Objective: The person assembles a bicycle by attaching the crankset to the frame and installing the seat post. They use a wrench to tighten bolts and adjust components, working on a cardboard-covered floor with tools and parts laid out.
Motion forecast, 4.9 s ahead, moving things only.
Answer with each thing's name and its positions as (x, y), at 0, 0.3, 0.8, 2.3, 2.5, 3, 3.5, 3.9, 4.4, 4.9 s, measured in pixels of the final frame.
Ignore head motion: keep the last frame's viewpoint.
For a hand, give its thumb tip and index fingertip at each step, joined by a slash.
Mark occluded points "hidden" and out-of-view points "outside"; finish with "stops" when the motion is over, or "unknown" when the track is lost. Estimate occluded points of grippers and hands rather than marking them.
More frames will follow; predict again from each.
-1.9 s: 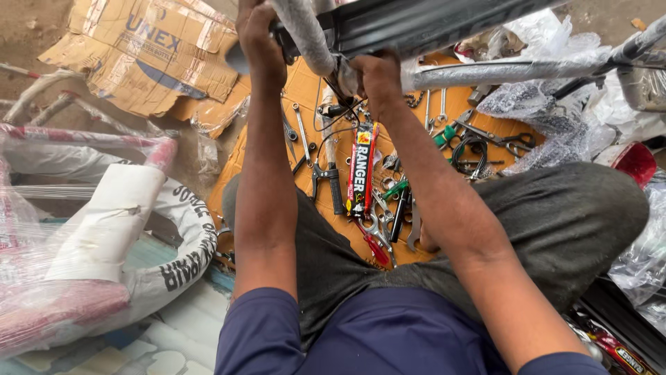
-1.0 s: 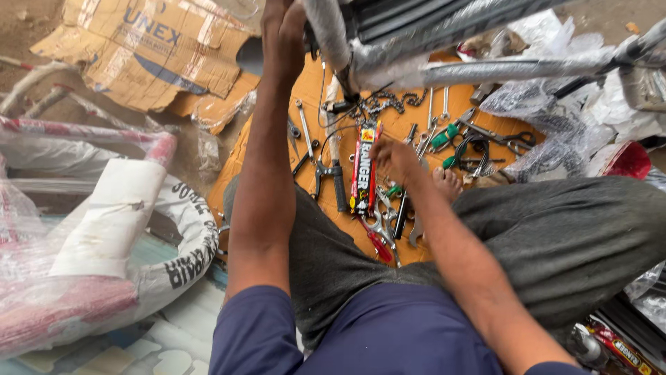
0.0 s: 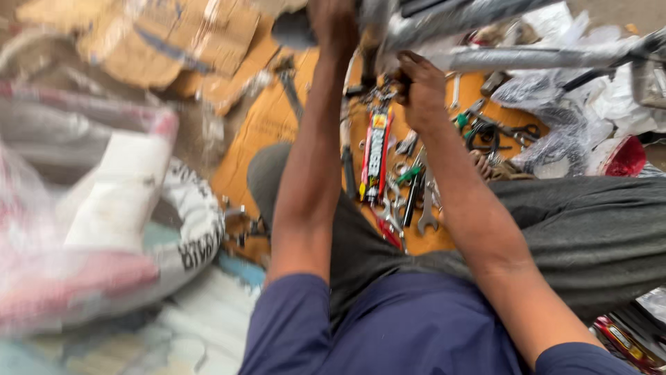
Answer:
black plastic mudguard: (421, 6) outside outside stops
small metal nut: hidden hidden hidden hidden hidden hidden hidden hidden (373, 110) (392, 59)
right hand: (403, 60)/(398, 56) (396, 24)/(391, 20) (380, 25)/(379, 17) (378, 103)/(379, 95) (378, 70)/(381, 66) (380, 30)/(383, 23) (378, 31)/(378, 30) (377, 24)/(382, 31) (381, 105)/(376, 102) (396, 64)/(390, 48)

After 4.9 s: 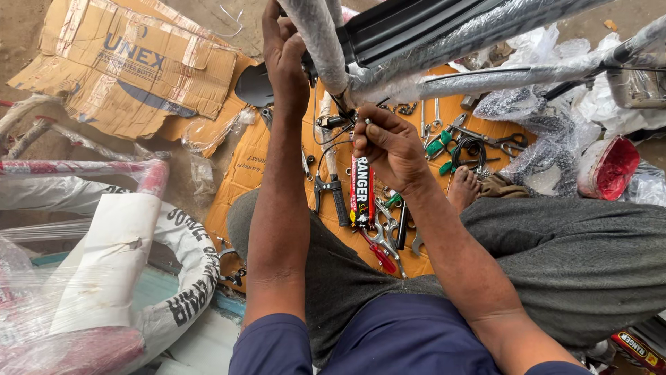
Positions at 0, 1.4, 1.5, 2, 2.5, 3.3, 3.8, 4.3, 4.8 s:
left hand: (299, 42)/outside (304, 49)/(285, 2) (305, 48)/(286, 5) (306, 47)/(288, 5) (306, 51)/(291, 3) (308, 48)/(286, 2) (310, 48)/(288, 0) stops
right hand: (372, 127)/(364, 111) (350, 79)/(353, 74) (349, 80)/(353, 72) (354, 77)/(353, 81) (352, 85)/(355, 77) (353, 82)/(352, 76) (355, 82)/(356, 75) stops

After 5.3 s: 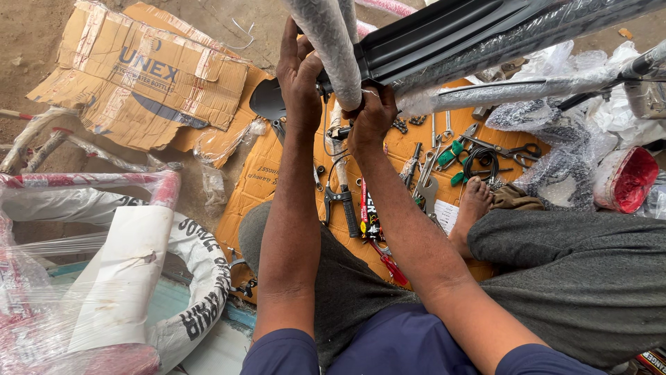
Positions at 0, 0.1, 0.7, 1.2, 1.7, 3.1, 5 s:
black plastic mudguard: (418, 42) (416, 43) (410, 43) (411, 44) (413, 41) (401, 59) hidden
left hand: (317, 62)/(293, 12) (316, 62)/(293, 13) (316, 62)/(292, 14) (317, 61)/(295, 12) (316, 62)/(291, 11) (311, 51)/(317, 49) unknown
right hand: (364, 93)/(366, 87) (363, 92)/(366, 87) (362, 89)/(363, 84) (362, 90)/(365, 84) (361, 90)/(364, 82) (363, 81)/(362, 70) (443, 220)/(447, 214)

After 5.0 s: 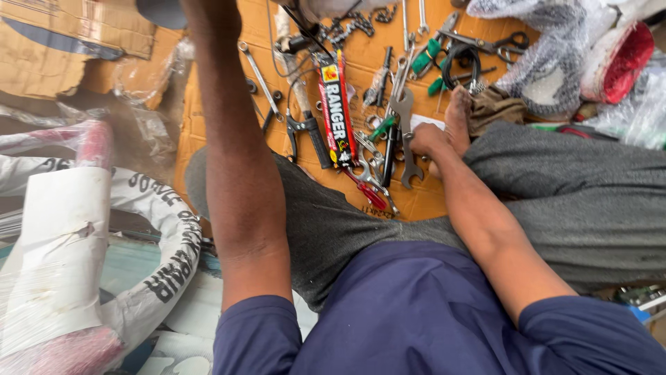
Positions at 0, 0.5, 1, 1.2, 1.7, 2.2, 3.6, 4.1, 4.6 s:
small steel wrench: hidden (359, 84) (350, 77) (334, 72) outside outside (305, 5) (301, 3) (309, 11)
right hand: (414, 146)/(418, 139) (349, 88)/(345, 72) (345, 88)/(337, 78) (333, 67)/(327, 77) (313, 7)/outside outside/(313, 9) (305, 17)/outside (305, 18)/outside (309, 21)/outside

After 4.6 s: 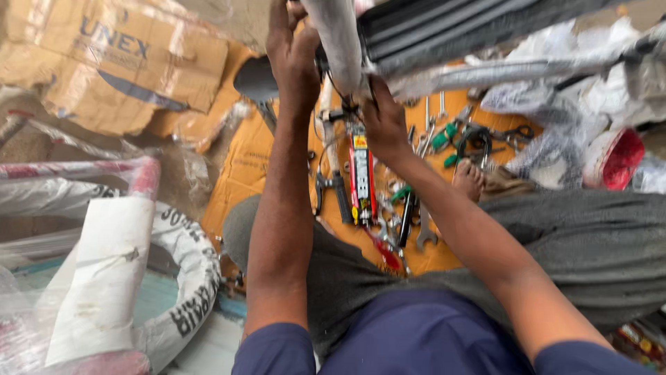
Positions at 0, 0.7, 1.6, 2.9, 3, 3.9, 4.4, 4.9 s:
black plastic mudguard: (416, 29) (419, 21) (418, 25) (416, 24) (419, 24) (424, 19) (426, 21) (431, 18)
right hand: (368, 93)/(364, 74) (369, 76)/(367, 56) (366, 87)/(365, 64) (366, 94)/(361, 76) (370, 88)/(368, 65) (372, 100)/(372, 96) (363, 106)/(368, 102) (371, 106)/(364, 90)

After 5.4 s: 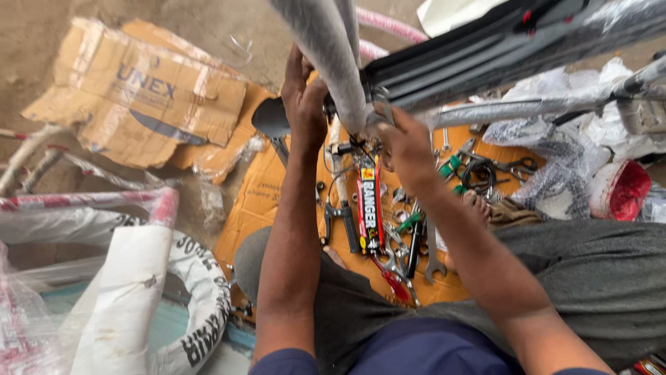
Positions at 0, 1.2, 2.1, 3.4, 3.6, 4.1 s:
small steel wrench: (384, 112) (375, 123) stops
right hand: (381, 130)/(368, 119) (374, 129)/(368, 122) (374, 126)/(373, 125) (368, 129)/(367, 113) (365, 126)/(372, 100) (369, 132)/(368, 113)

